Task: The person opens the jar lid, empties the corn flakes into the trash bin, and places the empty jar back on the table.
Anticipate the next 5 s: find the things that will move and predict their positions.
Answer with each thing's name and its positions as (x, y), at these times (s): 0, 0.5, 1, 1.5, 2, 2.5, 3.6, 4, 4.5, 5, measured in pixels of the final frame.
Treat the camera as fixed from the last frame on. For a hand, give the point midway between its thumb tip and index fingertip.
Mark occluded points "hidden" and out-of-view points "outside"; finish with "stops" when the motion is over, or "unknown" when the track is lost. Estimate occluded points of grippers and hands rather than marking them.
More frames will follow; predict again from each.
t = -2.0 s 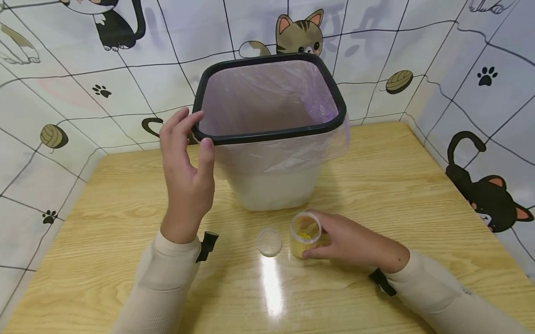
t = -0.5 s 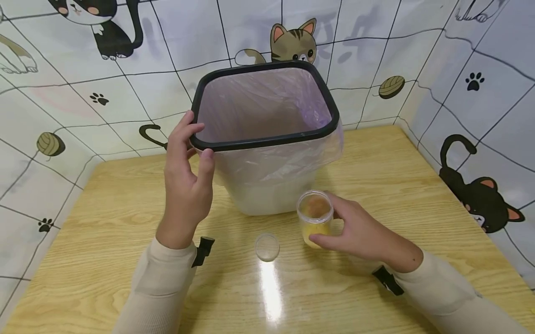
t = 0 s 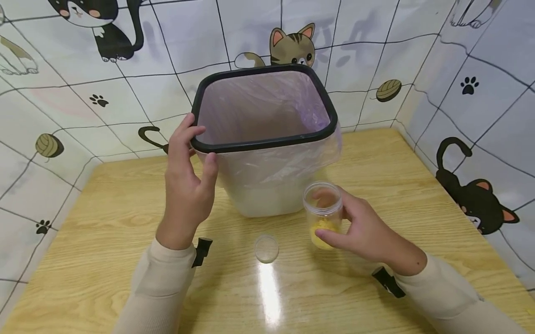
clear plastic jar: (324, 216) (331, 210) (340, 199) (353, 173) (356, 147) (358, 111) (301, 66) (297, 66) (286, 74) (275, 85)
right hand: (318, 214) (323, 206) (331, 195) (343, 169) (347, 141) (343, 114) (302, 66) (297, 68) (285, 74) (271, 86)

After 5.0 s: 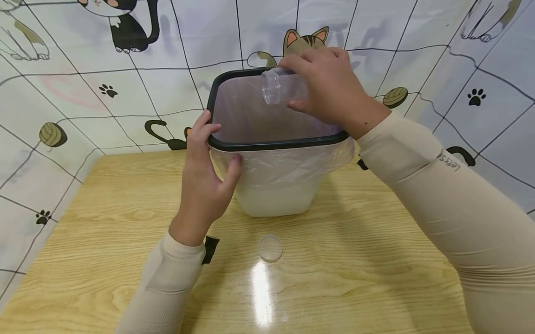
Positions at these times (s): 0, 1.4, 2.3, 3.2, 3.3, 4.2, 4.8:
clear plastic jar: (292, 85) (291, 104) stops
right hand: (287, 86) (286, 110) (287, 106) stops

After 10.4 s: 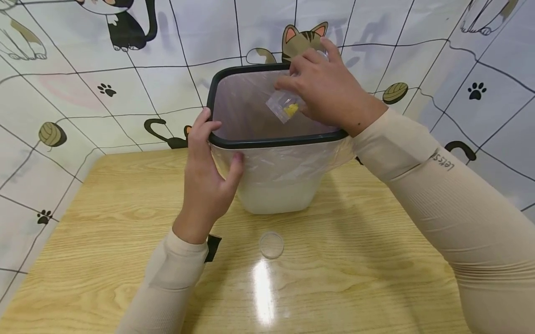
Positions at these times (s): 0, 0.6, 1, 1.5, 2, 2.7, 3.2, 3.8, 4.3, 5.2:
clear plastic jar: (293, 94) (294, 91) (294, 90) (295, 87) (296, 81) (296, 80) (296, 79) (295, 72) (298, 73) (292, 71)
right hand: (294, 95) (294, 89) (294, 86) (293, 86) (293, 86) (293, 82) (295, 81) (295, 75) (303, 67) (292, 65)

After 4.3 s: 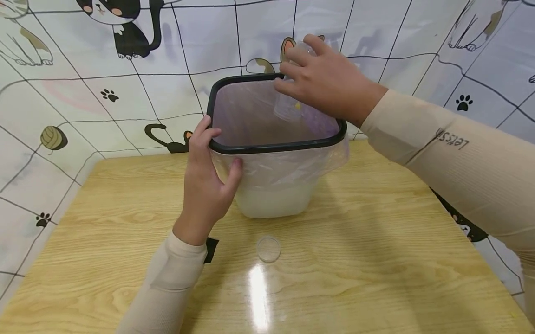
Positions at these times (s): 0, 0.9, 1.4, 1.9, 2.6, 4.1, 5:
clear plastic jar: (295, 83) (290, 81) (290, 80) (290, 81) (292, 81) (290, 84) (311, 77)
right hand: (300, 77) (290, 75) (290, 73) (290, 77) (293, 74) (298, 76) (323, 74)

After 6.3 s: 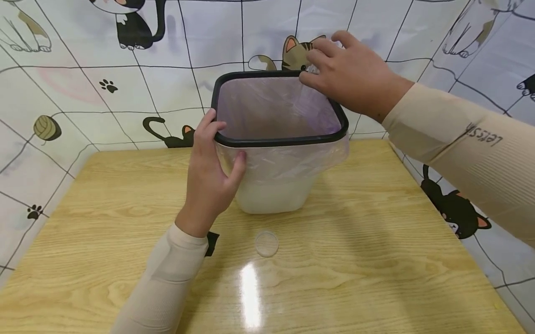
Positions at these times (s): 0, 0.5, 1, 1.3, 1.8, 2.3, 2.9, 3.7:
clear plastic jar: (318, 77) (313, 83) (317, 81) (328, 77) (353, 90) (367, 126) (343, 169) (317, 211)
right hand: (329, 76) (328, 79) (329, 73) (335, 72) (359, 92) (365, 128) (342, 171) (315, 217)

